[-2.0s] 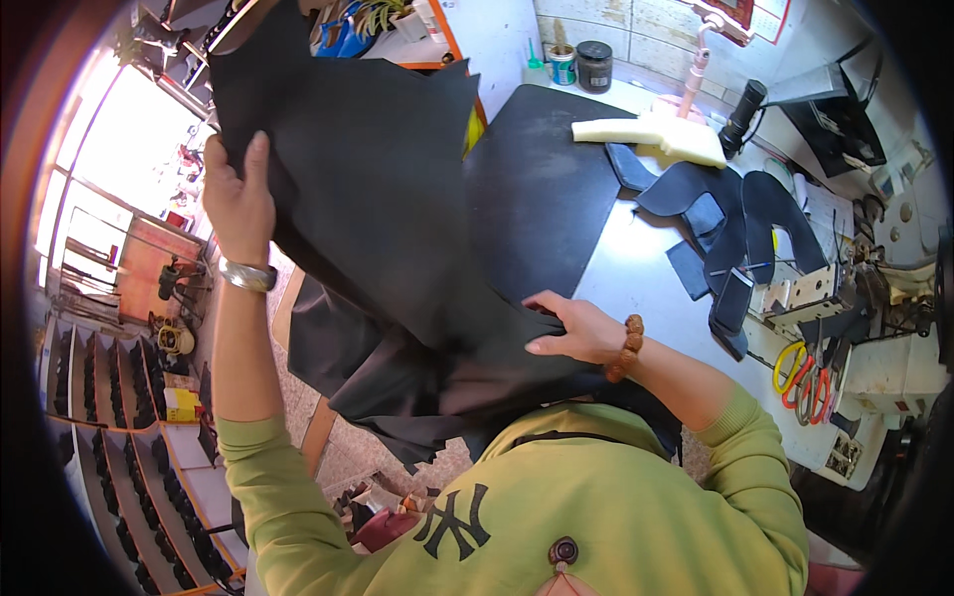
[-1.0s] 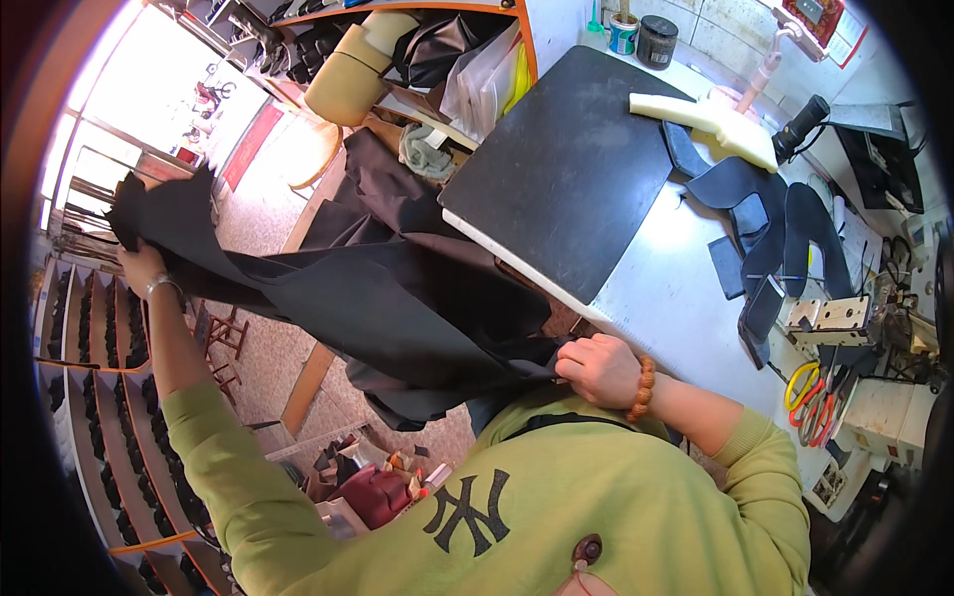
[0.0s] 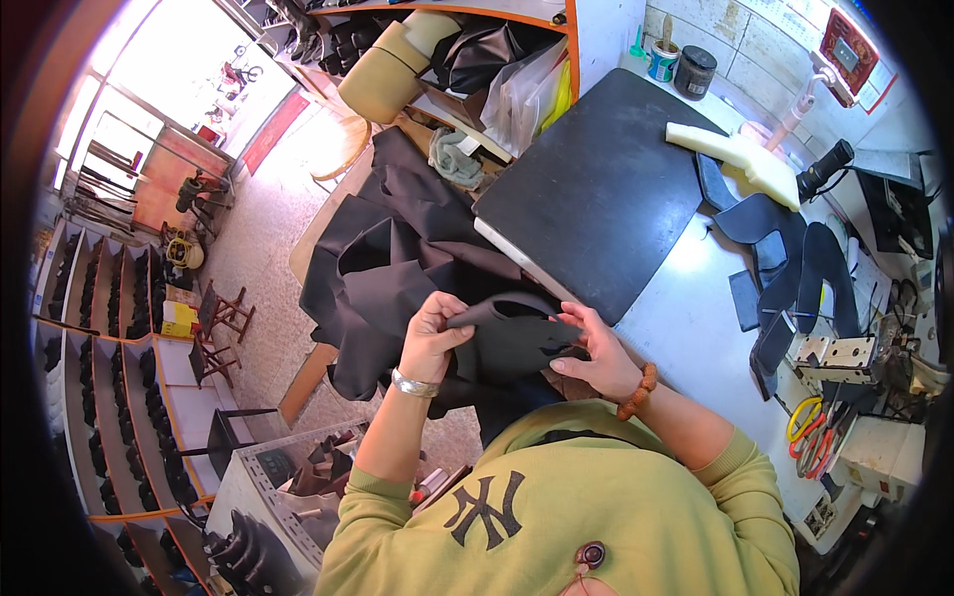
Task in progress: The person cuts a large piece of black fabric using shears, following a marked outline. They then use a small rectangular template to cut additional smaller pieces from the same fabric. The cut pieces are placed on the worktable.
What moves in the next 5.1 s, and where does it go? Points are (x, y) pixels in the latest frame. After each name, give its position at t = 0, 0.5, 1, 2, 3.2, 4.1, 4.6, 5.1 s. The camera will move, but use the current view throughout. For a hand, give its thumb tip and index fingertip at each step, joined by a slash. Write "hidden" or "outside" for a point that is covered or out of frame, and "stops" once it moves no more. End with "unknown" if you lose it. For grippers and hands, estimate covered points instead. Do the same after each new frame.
large black fabric sheet: (417, 280) (424, 283) (404, 287) (381, 278) (389, 286) (259, 240) (314, 278) (386, 268)
left hand: (472, 330)/(459, 310) (384, 330)/(375, 295) (398, 372)/(386, 335) (456, 340)/(447, 318) (481, 347)/(490, 321) (352, 361)/(259, 348) (307, 419)/(303, 407) (356, 394)/(349, 384)
right hand: (552, 366)/(556, 305) (523, 365)/(514, 332) (464, 387)/(459, 316) (499, 332)/(498, 314) (524, 321)/(510, 329) (263, 123)/(276, 123) (282, 121)/(301, 122) (461, 126)/(458, 122)

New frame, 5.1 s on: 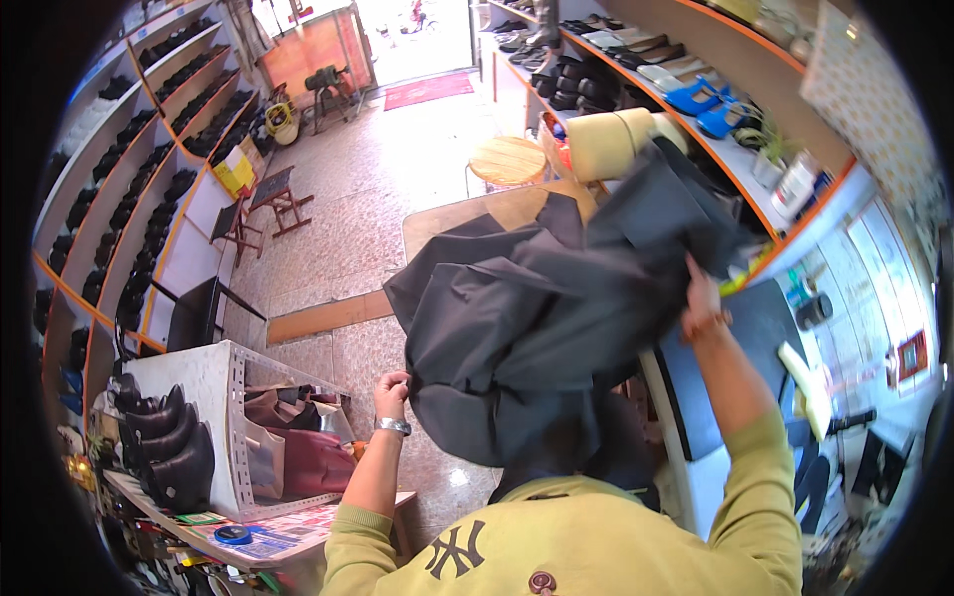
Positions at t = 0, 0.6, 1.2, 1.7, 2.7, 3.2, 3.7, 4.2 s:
large black fabric sheet: (544, 313) (532, 180) (350, 83) (350, 74) (287, 135) (330, 108) (347, 63) (319, 84)
left hand: (411, 387)/(408, 374) (301, 205)/(304, 202) (135, 205)/(146, 208) (135, 231)/(147, 233) outside outside outside outside
right hand: (683, 258)/(675, 250) (665, 105)/(649, 108) outside unknown

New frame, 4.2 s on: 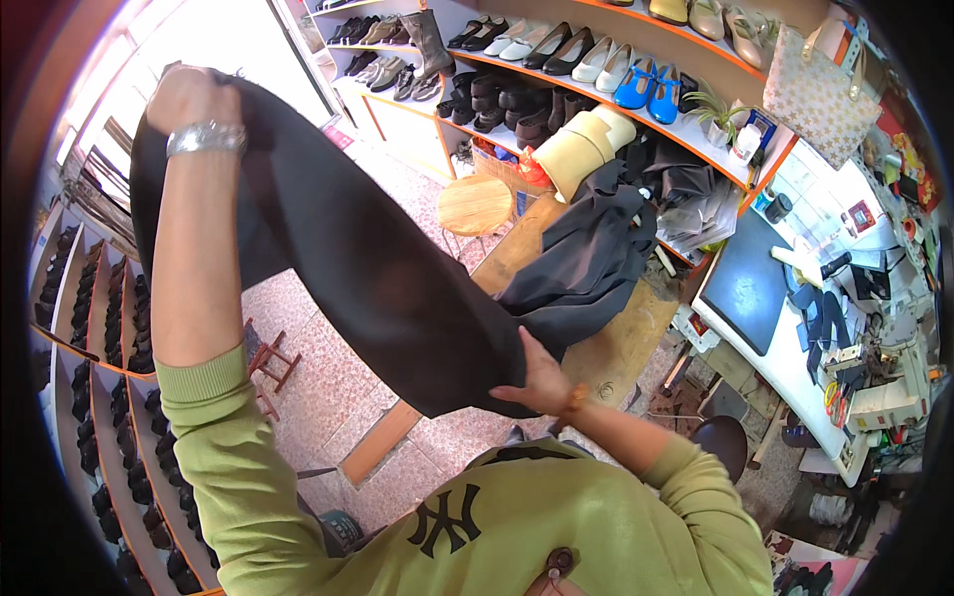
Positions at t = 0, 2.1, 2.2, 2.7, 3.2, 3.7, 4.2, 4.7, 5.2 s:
large black fabric sheet: (425, 291) (451, 302) (465, 307) (556, 44) (549, 29) (410, 305) (490, 330) (588, 346) (595, 341)
left hand: (213, 76)/(202, 81) (321, 246)/(324, 242) (283, 239)/(284, 237) outside (170, 21)/(175, 15) (266, 226)/(269, 222) (367, 183)/(365, 154) (563, 324)/(564, 322) (494, 333)/(512, 338)
right hand: (495, 391)/(522, 327) (681, 506)/(728, 497) (502, 541)/(539, 517) unknown

